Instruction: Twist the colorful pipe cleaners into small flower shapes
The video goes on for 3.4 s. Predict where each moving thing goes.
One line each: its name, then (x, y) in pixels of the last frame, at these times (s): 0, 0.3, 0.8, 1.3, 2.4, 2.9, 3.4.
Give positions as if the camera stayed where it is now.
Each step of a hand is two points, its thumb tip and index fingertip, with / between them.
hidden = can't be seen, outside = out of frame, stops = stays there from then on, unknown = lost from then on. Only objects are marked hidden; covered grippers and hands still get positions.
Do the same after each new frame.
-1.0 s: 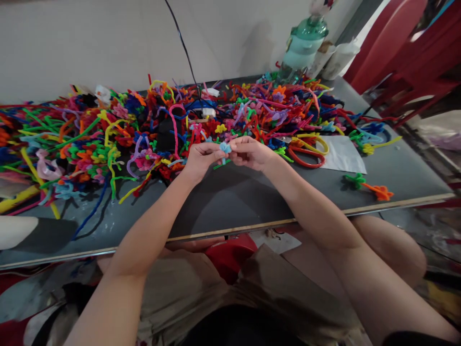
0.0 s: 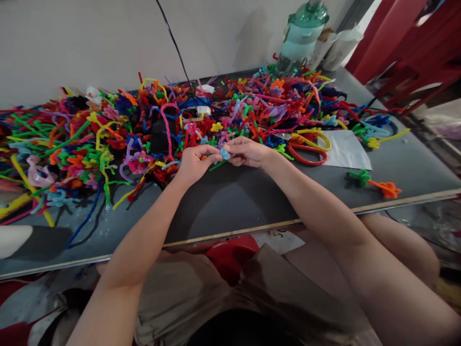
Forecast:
light blue pipe cleaner flower: (225, 154) (223, 146) (223, 150) (222, 150) (221, 149) (223, 150) (171, 114)
left hand: (226, 156)/(220, 158) (223, 150)/(220, 154) (223, 153)/(221, 155) (220, 152)/(218, 156) (219, 153)/(219, 156) (224, 153)/(221, 153) (169, 120)/(176, 125)
right hand: (224, 149)/(229, 156) (219, 142)/(226, 150) (223, 144)/(221, 147) (223, 148)/(222, 147) (221, 144)/(216, 150) (218, 141)/(226, 152) (217, 149)/(219, 156)

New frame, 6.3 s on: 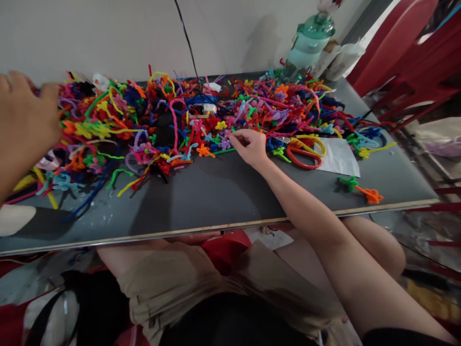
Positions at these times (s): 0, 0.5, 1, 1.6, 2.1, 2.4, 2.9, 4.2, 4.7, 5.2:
dark blue pipe cleaner: (88, 199) (83, 186) (154, 173) (234, 158) (247, 153) (250, 148) (257, 145) hidden (225, 144) (221, 139)
right hand: (230, 138)/(227, 141) (226, 141)/(224, 146) (220, 147)/(216, 146) (247, 112)/(238, 125) (267, 110)/(258, 106) (259, 109)/(253, 115) (289, 92)/(272, 112) unknown

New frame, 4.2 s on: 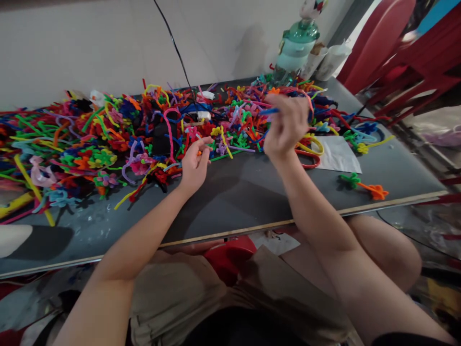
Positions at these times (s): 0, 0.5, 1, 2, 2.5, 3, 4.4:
left hand: (208, 150)/(209, 135) (218, 156)/(219, 153) (220, 156)/(220, 154) (210, 152)/(219, 143) (215, 158)/(221, 155) (212, 159)/(217, 157) (216, 157)/(216, 154)

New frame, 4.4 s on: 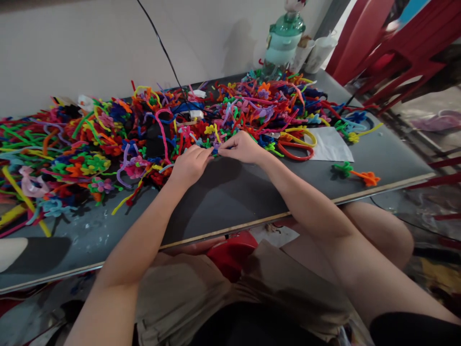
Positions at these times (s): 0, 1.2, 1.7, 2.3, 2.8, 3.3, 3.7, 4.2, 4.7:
dark blue pipe cleaner: (215, 151) (207, 146) (205, 146) (216, 150) (209, 147) (212, 155) (219, 167) (212, 158) (218, 159)
left hand: (212, 156)/(212, 153) (204, 146)/(206, 148) (205, 147)/(205, 144) (217, 157)/(218, 160) (210, 149)/(208, 158) (205, 155)/(210, 149) (209, 166)/(216, 165) (204, 163)/(212, 162) (208, 162)/(213, 163)
right hand: (218, 152)/(217, 158) (213, 149)/(207, 146) (215, 149)/(210, 150) (217, 142)/(215, 146) (213, 152)/(209, 154) (213, 161)/(217, 162) (220, 170)/(221, 172) (212, 160)/(215, 165) (213, 168)/(215, 166)

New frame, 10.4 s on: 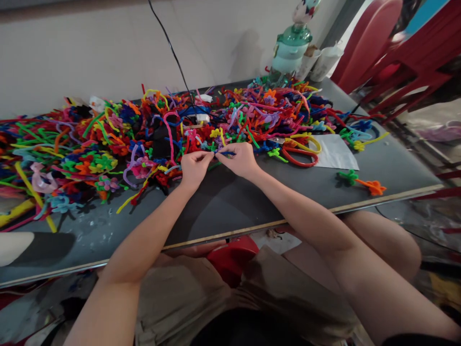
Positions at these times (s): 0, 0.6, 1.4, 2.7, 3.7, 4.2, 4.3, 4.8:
dark blue pipe cleaner: (218, 154) (216, 151) (214, 148) (221, 152) (212, 140) (209, 143) stops
red and yellow scissors: (296, 149) (296, 149) (296, 149) (296, 149) (294, 147) (297, 151) (300, 150) (310, 135)
left hand: (213, 153)/(214, 157) (214, 156)/(213, 152) (212, 149)/(211, 151) (222, 157)/(218, 158) (210, 147)/(209, 149) (204, 142)/(206, 151) (203, 141)/(206, 152) (203, 144)/(202, 151)
right hand: (216, 155)/(215, 157) (217, 153)/(216, 155) (224, 145)/(218, 146) (224, 144)/(218, 145) (297, 156)/(294, 150) (300, 160)/(300, 156) (300, 156)/(306, 155) (298, 138)/(298, 152)

